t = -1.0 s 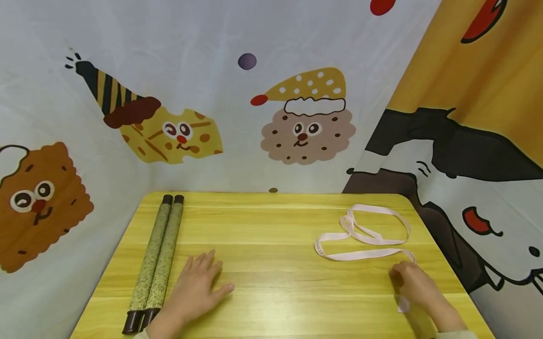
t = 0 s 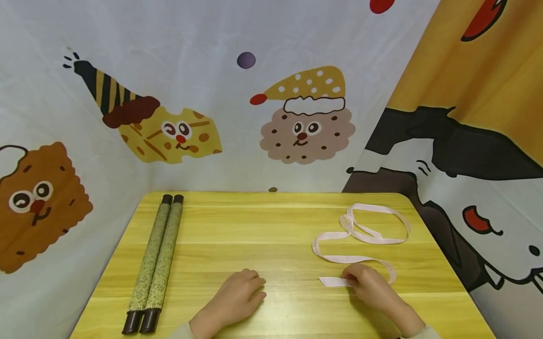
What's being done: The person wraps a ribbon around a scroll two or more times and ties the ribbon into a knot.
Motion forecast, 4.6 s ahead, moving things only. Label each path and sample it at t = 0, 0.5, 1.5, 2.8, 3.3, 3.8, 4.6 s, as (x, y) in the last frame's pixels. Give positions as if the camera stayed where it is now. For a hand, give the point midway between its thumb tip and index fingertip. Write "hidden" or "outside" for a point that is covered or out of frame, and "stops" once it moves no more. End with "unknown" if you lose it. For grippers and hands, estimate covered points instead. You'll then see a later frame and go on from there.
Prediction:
pink ribbon: (348, 234) (348, 234) (348, 233) (357, 268) (360, 260) (360, 267) (357, 267)
left hand: (266, 291) (285, 285) (260, 280) (194, 270) (191, 268) (187, 264) (164, 250)
right hand: (347, 282) (310, 286) (306, 293) (364, 272) (381, 263) (389, 265) (364, 275)

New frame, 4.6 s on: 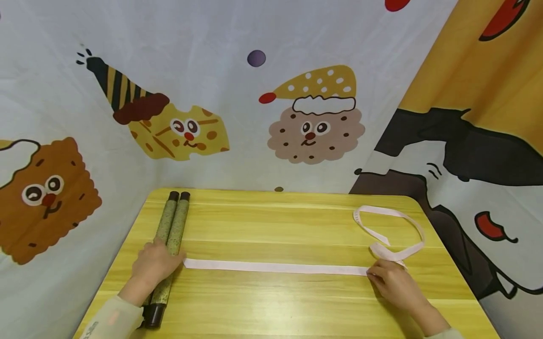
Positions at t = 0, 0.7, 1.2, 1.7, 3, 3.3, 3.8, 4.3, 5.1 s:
green patterned double-rod scroll: (165, 254) (164, 254) (173, 250) (207, 254) (272, 266) stops
pink ribbon: (363, 270) (359, 270) (349, 268) (335, 264) (312, 261) stops
left hand: (170, 247) (165, 257) (171, 250) (206, 253) (273, 266) (278, 268) (280, 269) (255, 259) (249, 262)
right hand: (370, 278) (365, 277) (354, 274) (338, 270) (319, 267) (319, 267) (319, 267) (319, 267) (326, 268)

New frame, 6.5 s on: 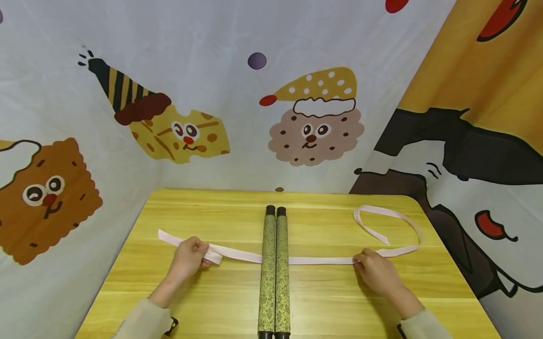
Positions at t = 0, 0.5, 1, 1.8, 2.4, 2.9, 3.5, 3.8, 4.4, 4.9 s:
pink ribbon: (311, 261) (311, 261) (311, 260) (307, 260) (306, 260) (301, 260) (296, 260) stops
left hand: (207, 251) (190, 246) (176, 246) (237, 261) (231, 261) (216, 257) (201, 254) (191, 255) (188, 257) (219, 257)
right hand: (358, 265) (366, 267) (367, 268) (363, 269) (362, 266) (364, 265) (373, 265) (378, 267) (385, 271) (363, 262)

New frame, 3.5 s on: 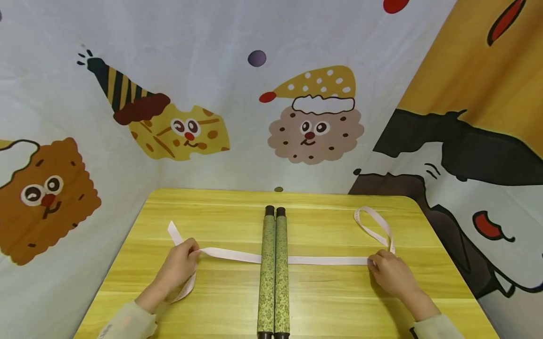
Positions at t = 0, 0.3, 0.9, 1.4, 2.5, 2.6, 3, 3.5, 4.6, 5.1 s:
pink ribbon: (295, 260) (294, 260) (294, 261) (293, 261) (293, 260) (293, 260) (294, 260) (295, 258) (276, 241) (275, 242)
left hand: (200, 254) (190, 255) (187, 257) (218, 257) (229, 255) (231, 250) (244, 238) (263, 231) (278, 232) (279, 234)
right hand: (372, 265) (378, 267) (385, 272) (362, 262) (348, 259) (348, 256) (339, 248) (309, 236) (277, 231) (280, 229)

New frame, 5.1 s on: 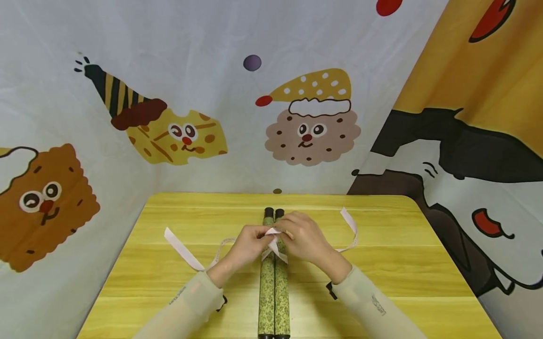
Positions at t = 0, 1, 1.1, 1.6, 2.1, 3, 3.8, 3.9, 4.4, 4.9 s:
left hand: (277, 236) (273, 234) (274, 234) (275, 236) (272, 234) (246, 229) (228, 223) (230, 226) (250, 244) (277, 253)
right hand: (278, 231) (280, 241) (277, 240) (274, 246) (277, 244) stops

